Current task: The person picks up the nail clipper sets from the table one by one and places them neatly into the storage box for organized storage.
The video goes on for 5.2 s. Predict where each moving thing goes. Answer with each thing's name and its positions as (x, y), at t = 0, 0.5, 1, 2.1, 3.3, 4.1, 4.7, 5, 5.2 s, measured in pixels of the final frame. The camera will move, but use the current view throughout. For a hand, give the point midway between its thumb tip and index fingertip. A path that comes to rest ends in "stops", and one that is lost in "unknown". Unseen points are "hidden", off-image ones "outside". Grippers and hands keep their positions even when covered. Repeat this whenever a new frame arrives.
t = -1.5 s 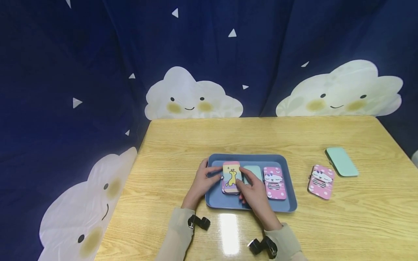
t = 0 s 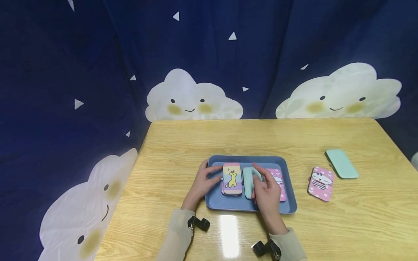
right hand: (256, 170) (261, 172) (270, 175) (291, 170) (306, 174) (316, 171) (324, 175) stops

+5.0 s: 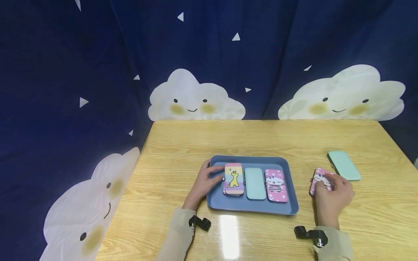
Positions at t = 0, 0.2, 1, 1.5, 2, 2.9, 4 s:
pink cat-print nail clipper case: (323, 183) (323, 183) (322, 183) (323, 182) (322, 179) (328, 176) (326, 174)
right hand: (326, 178) (329, 177) (330, 177) (328, 176) (327, 175) (336, 172) (330, 171)

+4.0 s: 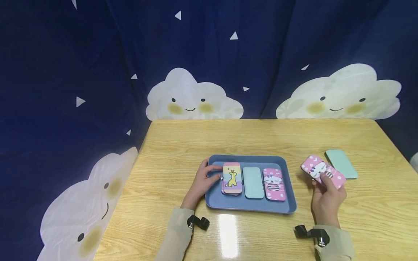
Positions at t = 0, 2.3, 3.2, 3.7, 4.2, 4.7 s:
pink cat-print nail clipper case: (323, 173) hidden (318, 175) (316, 177) stops

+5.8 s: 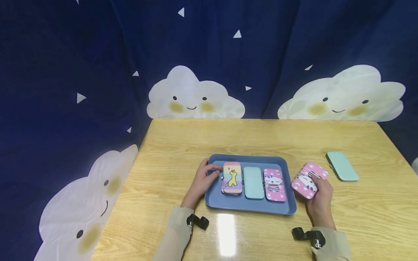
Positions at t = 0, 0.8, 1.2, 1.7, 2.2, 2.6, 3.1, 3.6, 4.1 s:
pink cat-print nail clipper case: (310, 180) (307, 179) (301, 179) (293, 178) (289, 178) (283, 175) (271, 174) (259, 178) (259, 178)
right hand: (314, 172) (312, 171) (305, 171) (297, 173) (291, 170) (286, 167) (276, 166) (263, 170) (262, 170)

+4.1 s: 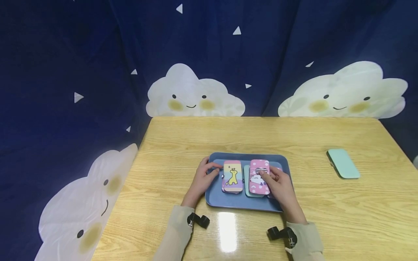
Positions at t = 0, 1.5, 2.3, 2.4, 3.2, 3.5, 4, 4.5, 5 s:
left hand: (222, 169) (241, 175) (205, 163) (204, 163) (205, 164) (206, 164) (206, 165) (211, 166) (243, 177)
right hand: (263, 169) (267, 172) (271, 173) (270, 172) (271, 174) (271, 176) (267, 178) (265, 176) (262, 179)

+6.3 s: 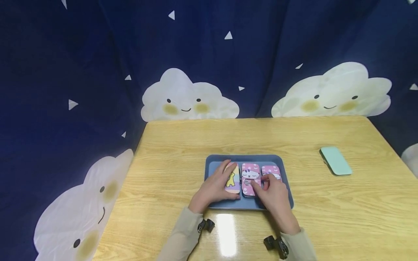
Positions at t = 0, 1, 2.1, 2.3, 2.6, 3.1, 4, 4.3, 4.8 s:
mint green nail clipper case: (336, 160) (336, 160) (336, 160) (334, 160) (334, 160) (334, 161) (338, 164) (337, 168) (336, 171)
right hand: (260, 180) (300, 169) (327, 161) (334, 158) (338, 158) (336, 160) (344, 162) (345, 166) (343, 169)

